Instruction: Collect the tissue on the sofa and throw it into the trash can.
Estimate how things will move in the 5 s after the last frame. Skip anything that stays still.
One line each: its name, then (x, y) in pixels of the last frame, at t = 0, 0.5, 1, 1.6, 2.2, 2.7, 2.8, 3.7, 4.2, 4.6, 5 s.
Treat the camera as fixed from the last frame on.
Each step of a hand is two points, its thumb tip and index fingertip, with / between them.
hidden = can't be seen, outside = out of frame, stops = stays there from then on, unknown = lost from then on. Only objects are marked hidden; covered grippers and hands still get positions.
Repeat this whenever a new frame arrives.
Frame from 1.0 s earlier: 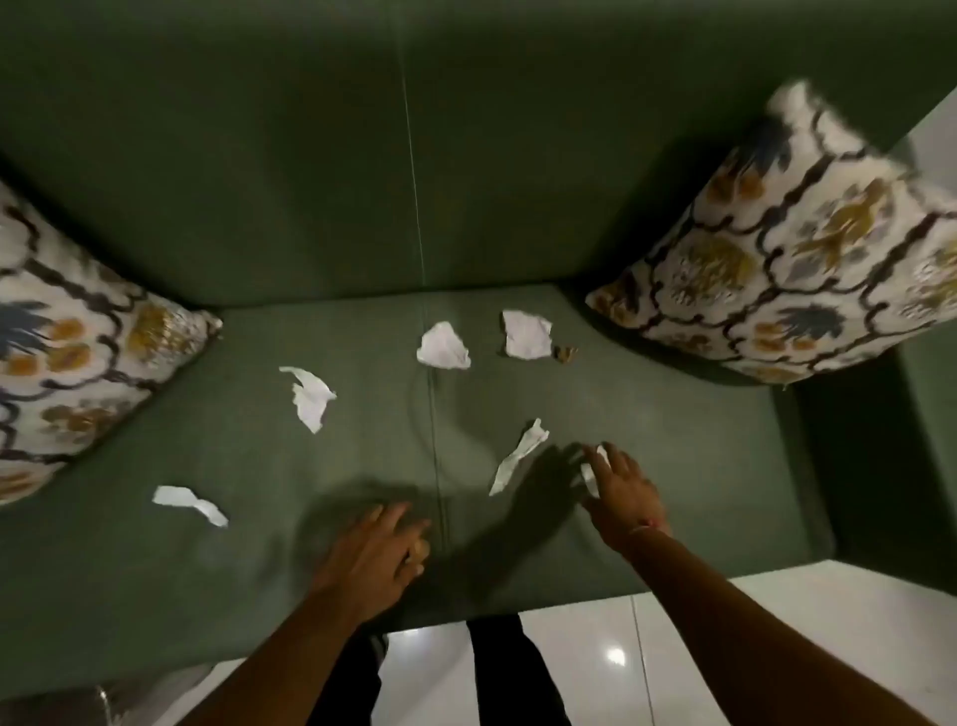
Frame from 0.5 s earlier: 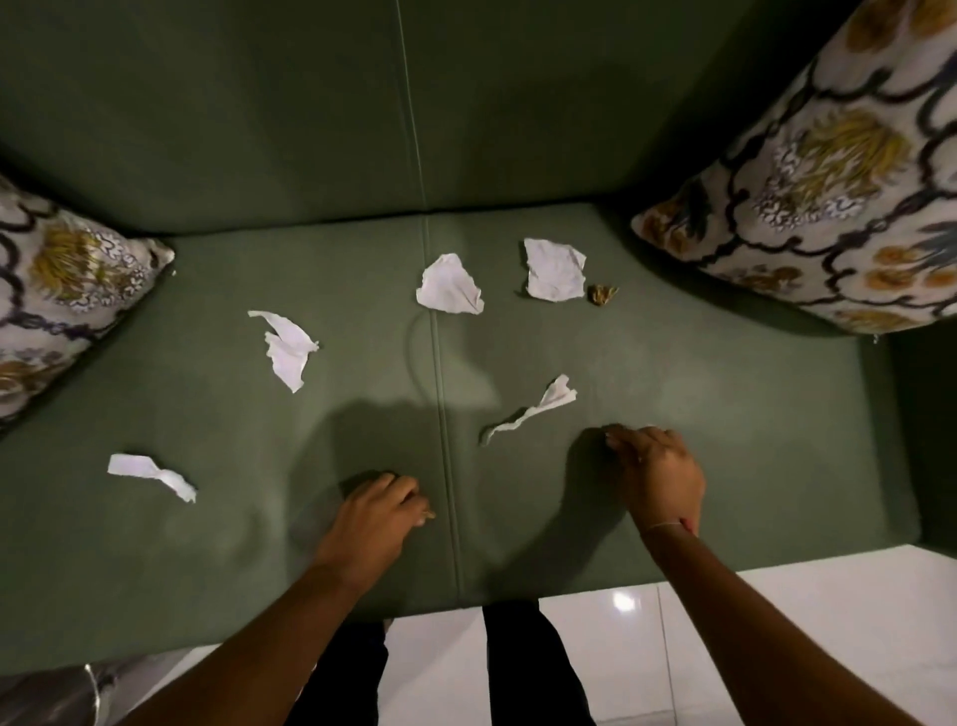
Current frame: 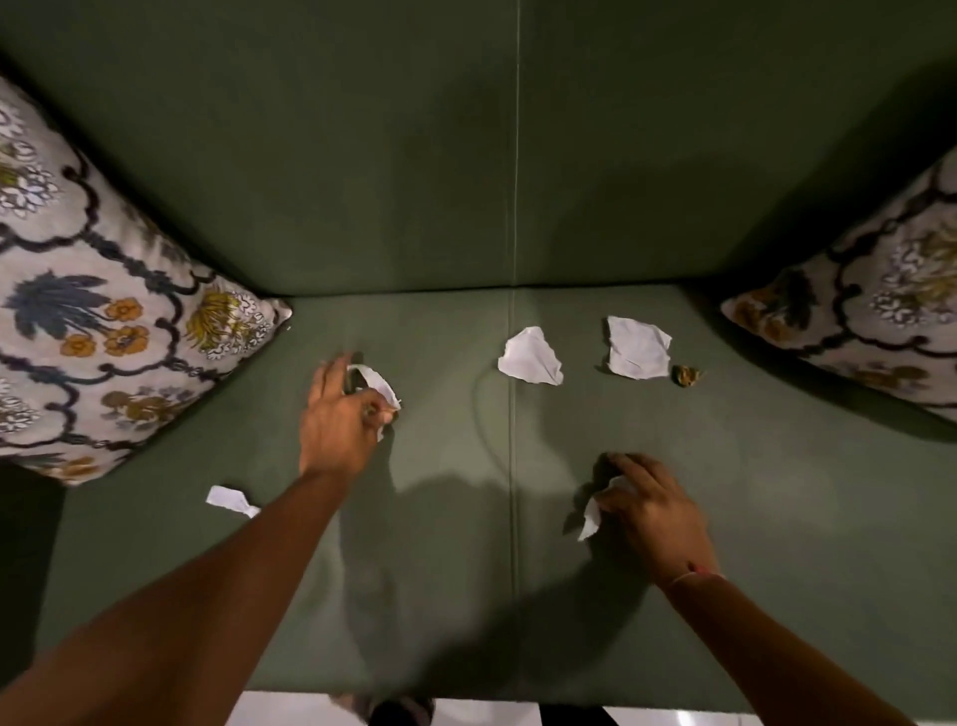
twisted white tissue strip: (597, 509) (480, 512) (94, 705) (102, 717) hidden hidden hidden hidden hidden hidden hidden
torn white tissue with a tail: (378, 392) (308, 470) outside outside hidden hidden hidden hidden hidden hidden hidden
rounded white tissue piece: (529, 358) (529, 358) (529, 358) (529, 358) (529, 358) (520, 355) (524, 356) (679, 383) (669, 385) (476, 467) (168, 674)
square white tissue piece: (639, 347) (639, 347) (639, 347) (639, 347) (639, 347) (639, 347) (639, 347) (635, 348) (619, 362) (427, 454) (141, 684)
left hand: (380, 421)/(386, 416) (324, 489)/(332, 476) outside outside (24, 700)/(46, 670) (263, 488)/(250, 511) (254, 499)/(243, 511) (630, 331)/(649, 290) (620, 354)/(609, 351) (396, 466)/(396, 460) (78, 720)/outside
right hand: (612, 537)/(599, 512) (499, 528)/(496, 518) (128, 710)/(92, 721) outside/(114, 706) (181, 662)/(180, 640) (517, 380)/(523, 335) (527, 374)/(529, 333) (693, 389)/(703, 340) (684, 387)/(682, 382) (460, 484)/(476, 478) (124, 699)/(155, 686)

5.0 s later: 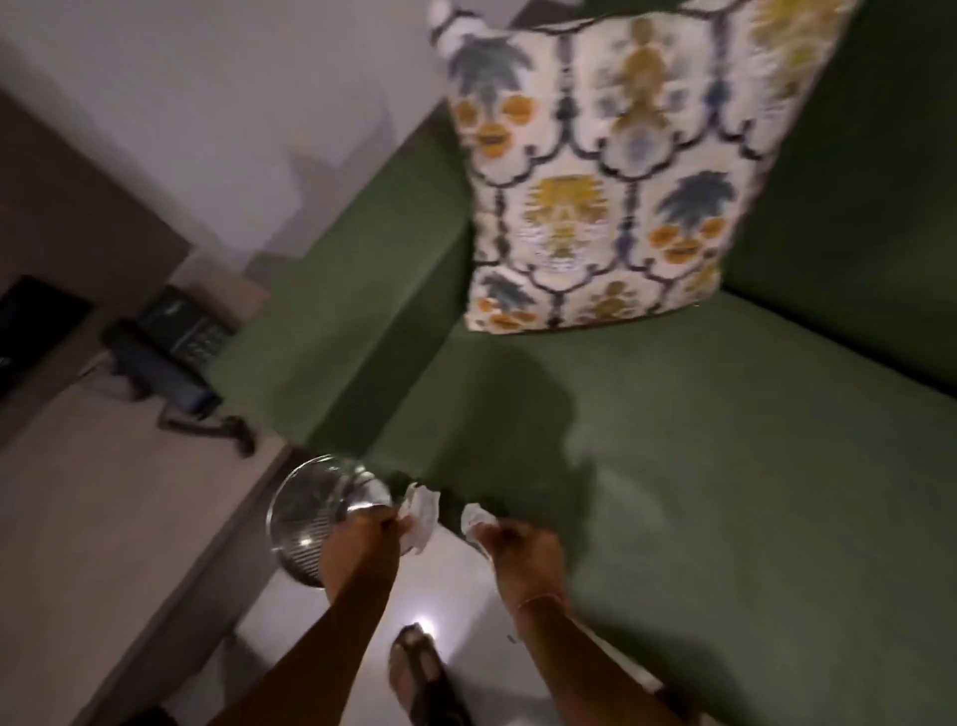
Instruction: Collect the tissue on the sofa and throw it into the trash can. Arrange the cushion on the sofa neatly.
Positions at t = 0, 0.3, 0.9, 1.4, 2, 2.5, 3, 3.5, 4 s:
rounded white tissue piece: (478, 525) (333, 517) hidden hidden hidden hidden hidden hidden hidden
square white tissue piece: (419, 515) (342, 521) hidden hidden hidden hidden hidden hidden hidden
floral patterned cushion: (621, 172) (621, 172) (621, 172) (623, 179) (696, 184) (759, 242) (756, 271) stops
left hand: (413, 515)/(401, 523) (322, 527)/(305, 532) (347, 501)/(353, 491) (547, 284)/(496, 244) (649, 249)/(621, 195) (700, 309)/(668, 277) outside outside outside
right hand: (472, 526)/(478, 529) (361, 519)/(372, 520) (400, 496)/(398, 490) (692, 286)/(735, 246) (784, 270)/(853, 233) (866, 371)/(922, 345) outside outside outside

